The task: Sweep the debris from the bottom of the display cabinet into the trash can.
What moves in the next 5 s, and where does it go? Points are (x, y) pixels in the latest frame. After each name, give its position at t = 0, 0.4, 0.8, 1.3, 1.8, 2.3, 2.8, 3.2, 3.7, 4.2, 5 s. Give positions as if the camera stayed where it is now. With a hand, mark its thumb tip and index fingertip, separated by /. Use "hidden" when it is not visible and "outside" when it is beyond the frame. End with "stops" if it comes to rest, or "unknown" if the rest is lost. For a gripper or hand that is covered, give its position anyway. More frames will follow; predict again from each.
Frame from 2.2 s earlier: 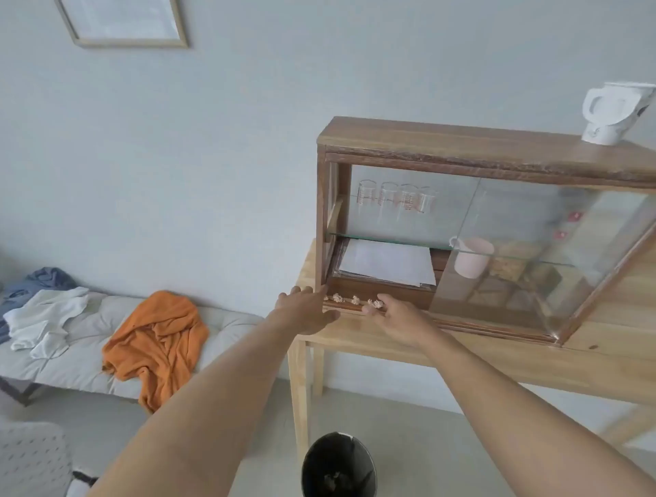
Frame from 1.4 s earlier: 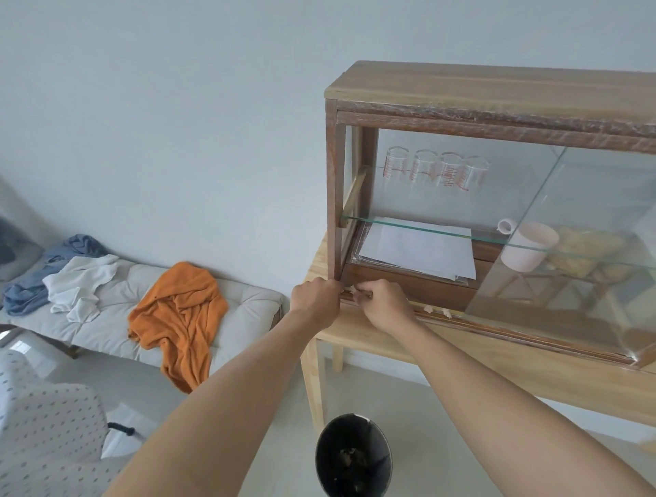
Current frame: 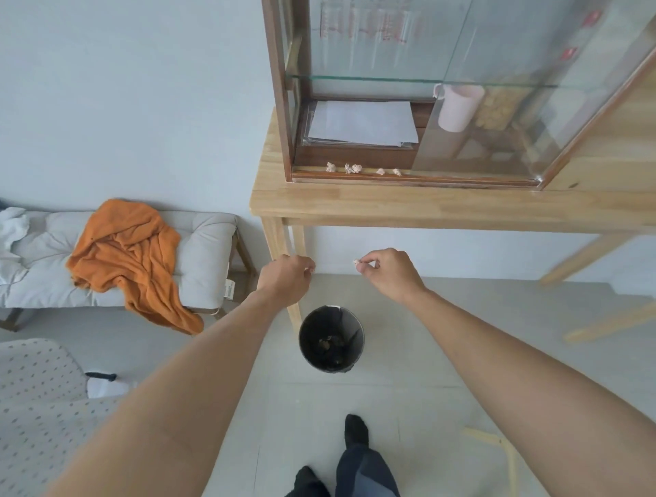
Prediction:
small crumpled paper scrap: (308, 268) (320, 300) (329, 306) hidden hidden hidden hidden hidden hidden hidden hidden
small crumpled paper scrap: (357, 263) (356, 299) (352, 316) hidden hidden hidden hidden hidden hidden hidden hidden
small crumpled paper scrap: (331, 167) (331, 167) (331, 167) (331, 167) (331, 167) (331, 167) (334, 167) (325, 174) (309, 219) (311, 275) (335, 321)
small crumpled paper scrap: (348, 168) (348, 168) (348, 168) (348, 168) (348, 168) (348, 168) (348, 168) (347, 172) (337, 193) stops
small crumpled paper scrap: (357, 169) (357, 169) (357, 169) (357, 169) (357, 169) (357, 169) (352, 168) (355, 170) (356, 217) (357, 277) (355, 318)
left hand: (305, 266)/(312, 265) (316, 296)/(321, 297) (323, 296)/(324, 292) (317, 273)/(316, 262) (308, 214)/(308, 200) (321, 170)/(321, 160) (329, 166)/(329, 163) (326, 166)/(326, 170) (308, 216)/(310, 219) (315, 270)/(316, 273) (324, 293)/(321, 290)
right hand: (360, 263)/(358, 267) (358, 299)/(359, 304) (360, 305)/(360, 303) (357, 277)/(358, 270) (358, 225)/(362, 219) (360, 176)/(362, 172) (353, 166)/(354, 169) (356, 170)/(354, 176) (360, 216)/(359, 222) (361, 274)/(363, 280) (366, 297)/(371, 296)

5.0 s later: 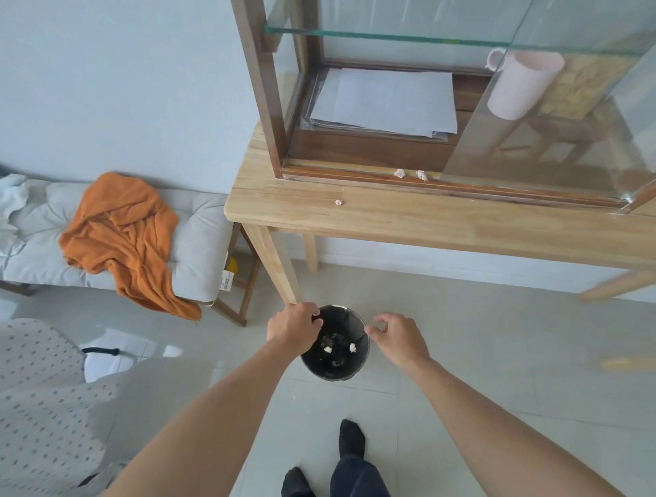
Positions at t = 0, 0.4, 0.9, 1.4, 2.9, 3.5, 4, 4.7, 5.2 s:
small crumpled paper scrap: (339, 202) (339, 202) (339, 202) hidden (338, 236) (307, 313) (316, 318) hidden hidden
small crumpled paper scrap: (400, 173) (400, 173) (400, 173) (398, 175) (403, 217) (365, 317) (361, 329) hidden hidden
left hand: (318, 314)/(316, 309) (316, 280)/(312, 278) (331, 210)/(328, 203) (335, 198)/(339, 197) (348, 233)/(353, 235) (310, 312)/(316, 315) (315, 316)/(317, 311) (309, 298)/(309, 283) (333, 235)/(329, 215)
right hand: (367, 325)/(375, 321) (371, 295)/(372, 301) (402, 207)/(397, 215) (401, 175)/(397, 175) (407, 217)/(403, 223) (369, 320)/(367, 327) (363, 330)/(360, 329) (379, 299)/(378, 296) (412, 235)/(406, 234)

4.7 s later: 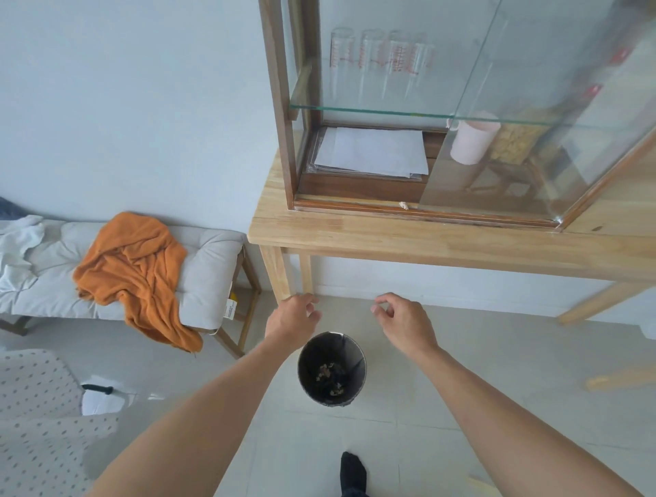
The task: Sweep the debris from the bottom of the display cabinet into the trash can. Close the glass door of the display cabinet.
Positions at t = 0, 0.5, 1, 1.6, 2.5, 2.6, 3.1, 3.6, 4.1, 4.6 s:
small crumpled paper scrap: (404, 205) (404, 205) (402, 205) (378, 243) (340, 354) (336, 361) hidden hidden hidden hidden
sliding glass cabinet door: (543, 105) (543, 105) (543, 105) (543, 105) (543, 105) (543, 105) (543, 105) (543, 105) (552, 130) (500, 126)
left hand: (316, 308)/(315, 297) (338, 250)/(333, 235) (342, 233)/(338, 220) (333, 261)/(323, 220) (326, 269)/(321, 223) (324, 270)/(320, 223) (318, 271)/(322, 220) (327, 240)/(313, 205) (319, 176)/(272, 118) (317, 184)/(269, 119)
right hand: (375, 306)/(374, 305) (399, 248)/(394, 249) (405, 203)/(405, 199) (382, 247)/(379, 251) (346, 339)/(351, 331) (349, 337)/(353, 329) (366, 308)/(370, 300) (414, 201)/(413, 192) (492, 134)/(548, 59) (441, 140)/(477, 52)

